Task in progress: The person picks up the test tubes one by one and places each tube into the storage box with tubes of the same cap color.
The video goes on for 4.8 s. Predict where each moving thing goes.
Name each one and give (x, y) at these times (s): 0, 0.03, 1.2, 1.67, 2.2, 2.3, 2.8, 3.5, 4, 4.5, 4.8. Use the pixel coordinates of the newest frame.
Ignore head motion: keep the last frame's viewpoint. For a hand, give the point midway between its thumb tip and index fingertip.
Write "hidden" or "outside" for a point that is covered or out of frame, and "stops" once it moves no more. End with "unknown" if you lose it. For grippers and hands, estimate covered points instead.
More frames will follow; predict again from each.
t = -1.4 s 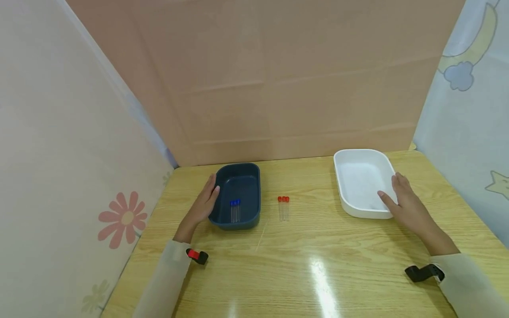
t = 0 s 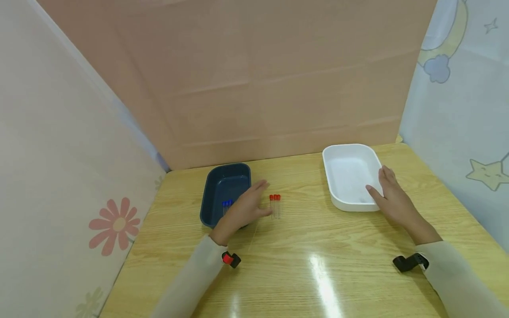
red-capped test tube: (272, 207) (272, 207) (272, 207) (273, 206) (273, 206) (274, 206) (276, 205) (302, 191) (323, 186) (337, 178) (346, 174)
left hand: (275, 198) (276, 199) (278, 209) (278, 209) (279, 210) (279, 210) (281, 208) (308, 193) (329, 188) (345, 181) (354, 176)

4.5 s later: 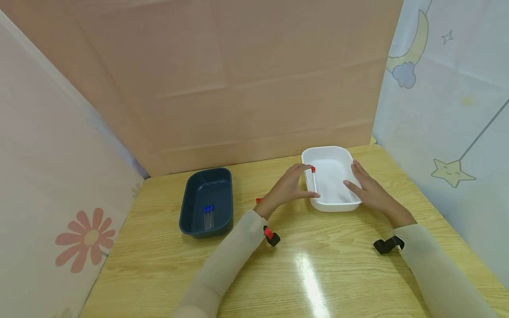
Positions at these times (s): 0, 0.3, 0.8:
red-capped test tube: (315, 180) (323, 176) (329, 183)
left hand: (322, 183) (331, 178) (337, 187)

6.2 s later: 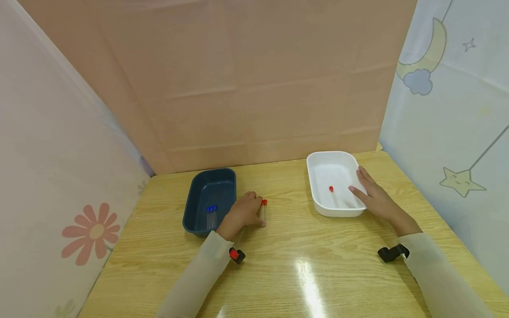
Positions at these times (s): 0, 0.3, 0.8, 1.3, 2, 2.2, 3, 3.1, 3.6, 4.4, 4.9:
red-capped test tube: (262, 212) (263, 213) (262, 213) (260, 212) (263, 207) (267, 202) (295, 195) (300, 194) (321, 188) (332, 184) (338, 187)
left hand: (267, 216) (267, 216) (265, 216) (262, 219) (267, 207) (272, 203) (301, 196) (306, 196) (328, 190) (339, 187) (345, 193)

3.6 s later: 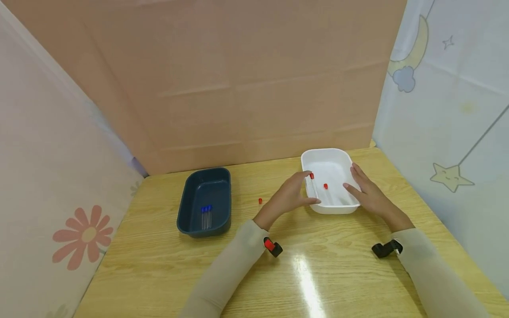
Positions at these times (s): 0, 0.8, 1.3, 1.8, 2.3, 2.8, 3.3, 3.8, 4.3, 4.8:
red-capped test tube: (314, 186) (325, 182) (331, 185) (336, 188) (342, 192) (348, 196) stops
left hand: (321, 188) (333, 185) (339, 190) (339, 197) (338, 198) (339, 195) (336, 187) (316, 191) (300, 197) (287, 201)

